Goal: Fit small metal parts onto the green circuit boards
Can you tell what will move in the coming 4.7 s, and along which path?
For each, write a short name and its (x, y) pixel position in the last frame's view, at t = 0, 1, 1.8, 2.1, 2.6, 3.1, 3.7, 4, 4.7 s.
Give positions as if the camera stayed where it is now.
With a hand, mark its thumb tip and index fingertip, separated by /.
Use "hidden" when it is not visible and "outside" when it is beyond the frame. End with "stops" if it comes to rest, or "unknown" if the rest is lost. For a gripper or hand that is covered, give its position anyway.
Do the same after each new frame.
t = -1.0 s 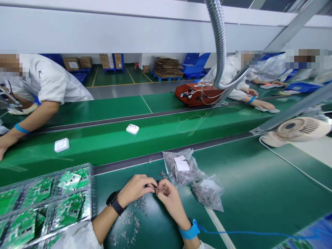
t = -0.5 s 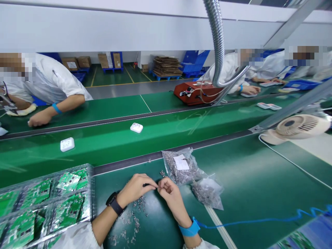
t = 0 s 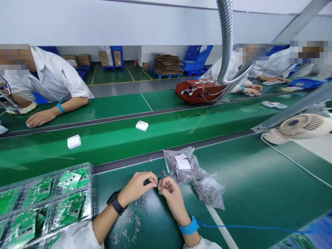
left hand: (157, 183)/(158, 183) (156, 182)/(157, 182) (155, 182)/(154, 185) (150, 186)/(149, 187) (153, 183)/(157, 184) (153, 183)/(154, 185) (152, 182)/(154, 185) (154, 182)/(155, 183) (151, 179)/(155, 181)
right hand: (158, 185)/(163, 187) (158, 185)/(161, 187) (158, 185)/(161, 187) (154, 185)/(156, 186) (154, 184)/(156, 182) (156, 182)/(157, 183) (155, 182)/(156, 181) (156, 181)/(157, 181) (155, 180)/(154, 182)

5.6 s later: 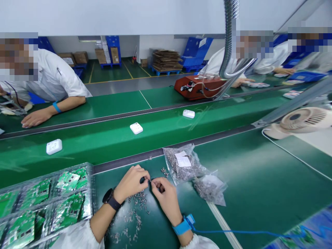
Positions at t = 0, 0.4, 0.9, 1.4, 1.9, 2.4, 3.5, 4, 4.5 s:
tangled clump of small metal springs: (164, 172) (165, 172) (151, 161) (159, 159) (161, 166) (161, 166) (162, 163) (165, 164) (157, 166)
left hand: (146, 179)/(149, 182) (150, 182)/(152, 181) (147, 186)/(151, 187) (146, 186)/(150, 188) (145, 179)/(143, 185) (144, 174)/(145, 179) (136, 169)/(140, 170) stops
right hand: (151, 182)/(151, 185) (167, 177)/(166, 168) (148, 162)/(145, 157) (158, 159)/(157, 158) (178, 171)/(177, 171) (168, 192)/(161, 193) (160, 164)/(158, 159) (165, 166)/(162, 162) (172, 174)/(168, 168)

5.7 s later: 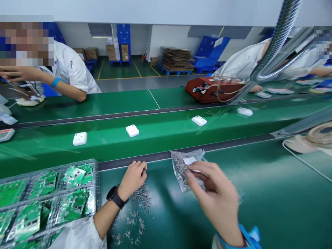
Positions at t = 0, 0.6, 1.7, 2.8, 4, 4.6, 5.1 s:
tangled clump of small metal springs: (186, 169) (172, 178) hidden hidden hidden hidden (172, 179)
small metal spring piece: hidden hidden (156, 172) (156, 173) (158, 176) (150, 181) hidden
left hand: (142, 171)/(146, 172) (142, 170)/(145, 172) (155, 170)/(158, 171) (155, 170)/(156, 173) (159, 176)/(147, 176) (145, 178)/(151, 180) (159, 192)/(157, 188)
right hand: (189, 173)/(187, 169) (178, 175)/(174, 172) (157, 172)/(158, 173) (156, 173)/(156, 174) (160, 174)/(158, 178) (156, 182)/(152, 182) (173, 183)/(170, 171)

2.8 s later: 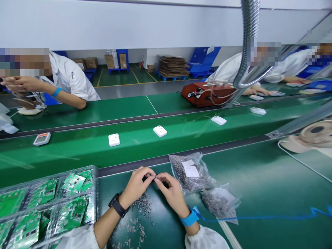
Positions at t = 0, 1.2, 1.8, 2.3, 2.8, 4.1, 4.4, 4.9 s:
tangled clump of small metal springs: hidden hidden hidden (172, 183) (179, 170) hidden (179, 192) (179, 192)
small metal spring piece: (156, 177) (158, 181) (150, 186) hidden hidden hidden hidden hidden
left hand: (155, 174)/(156, 177) (158, 180)/(146, 181) (145, 183)/(151, 185) (159, 197)/(157, 193) (157, 194)/(156, 193) (151, 190)/(156, 193) stops
right hand: (155, 178)/(155, 179) (159, 179)/(157, 182) (155, 187)/(151, 187) (173, 187)/(169, 176) (180, 173)/(176, 171) unknown

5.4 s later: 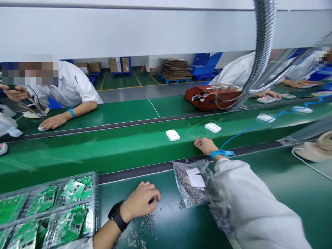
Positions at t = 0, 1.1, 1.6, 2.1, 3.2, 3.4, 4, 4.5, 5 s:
small cluster of metal springs: hidden (158, 180) (155, 183) (159, 189) (161, 191) stops
left hand: (153, 200)/(159, 203) (158, 181)/(158, 177) (156, 183)/(152, 180) (159, 190)/(158, 186) (164, 193)/(159, 187) (163, 190)/(159, 186) (161, 190)/(163, 189) stops
right hand: (195, 147)/(193, 146) (163, 181)/(158, 182) (159, 188)/(155, 185) (165, 192)/(163, 187) (163, 193)/(160, 192) (163, 192)/(160, 192) (162, 191)/(161, 193) stops

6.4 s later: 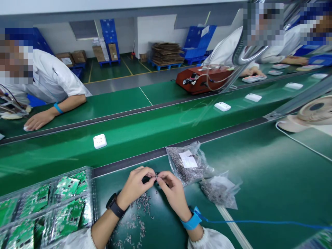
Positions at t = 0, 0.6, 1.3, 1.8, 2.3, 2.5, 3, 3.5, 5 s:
left hand: (154, 177)/(156, 177) (154, 175)/(159, 173) (156, 176)/(160, 174) (155, 176)/(160, 174) (156, 179)/(162, 176) (156, 179)/(161, 177) (155, 176)/(161, 174) (156, 179)/(163, 177) (161, 192)/(163, 192)
right hand: (157, 176)/(157, 178) (158, 176)/(158, 178) (160, 177)/(159, 179) (158, 177)/(158, 180) (158, 176)/(156, 182) (159, 176)/(157, 184) (159, 176)/(156, 179) (161, 175)/(161, 182) (176, 187)/(173, 185)

